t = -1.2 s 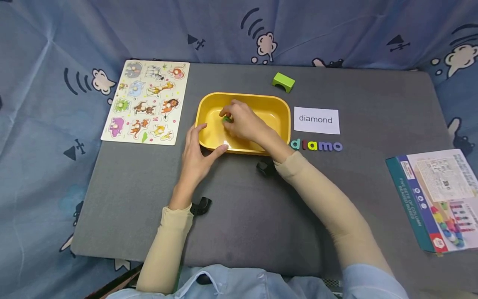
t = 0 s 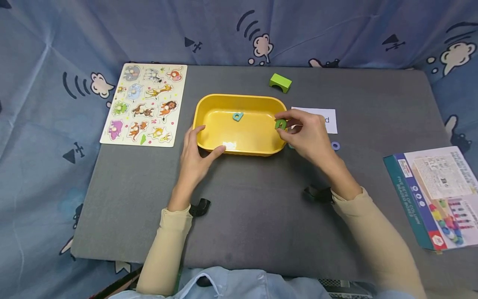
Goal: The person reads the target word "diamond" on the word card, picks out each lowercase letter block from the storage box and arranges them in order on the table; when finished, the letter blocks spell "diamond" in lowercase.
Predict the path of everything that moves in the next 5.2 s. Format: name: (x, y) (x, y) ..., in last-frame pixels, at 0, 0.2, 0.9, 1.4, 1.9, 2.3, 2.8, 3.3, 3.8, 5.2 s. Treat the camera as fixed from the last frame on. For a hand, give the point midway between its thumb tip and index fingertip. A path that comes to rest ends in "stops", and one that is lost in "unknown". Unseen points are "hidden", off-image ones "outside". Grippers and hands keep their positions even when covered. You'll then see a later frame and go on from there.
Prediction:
green letter n block: (281, 124) (292, 125) (345, 133) (348, 143) (347, 146) (347, 147) (345, 147) (344, 146) hidden (345, 146)
right hand: (286, 124) (296, 127) (349, 133) (354, 143) (352, 145) (351, 146) (350, 147) (349, 143) (322, 121) (246, 119)

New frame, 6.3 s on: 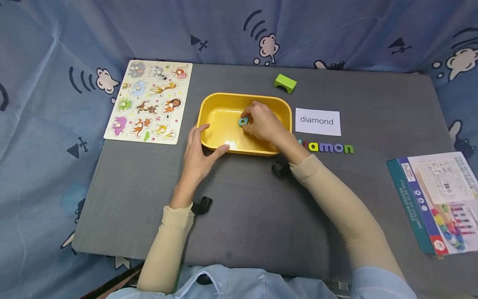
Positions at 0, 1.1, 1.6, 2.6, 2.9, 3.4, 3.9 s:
teal letter d block: (243, 121) (302, 119) (344, 135) (361, 149) stops
right hand: (251, 123) (311, 122) (352, 138) (369, 150) stops

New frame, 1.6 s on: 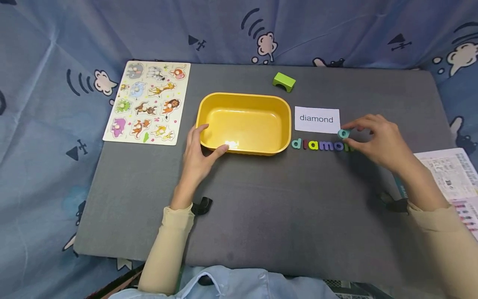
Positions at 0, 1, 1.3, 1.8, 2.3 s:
teal letter d block: (344, 134) (361, 147) stops
right hand: (352, 136) (369, 148) stops

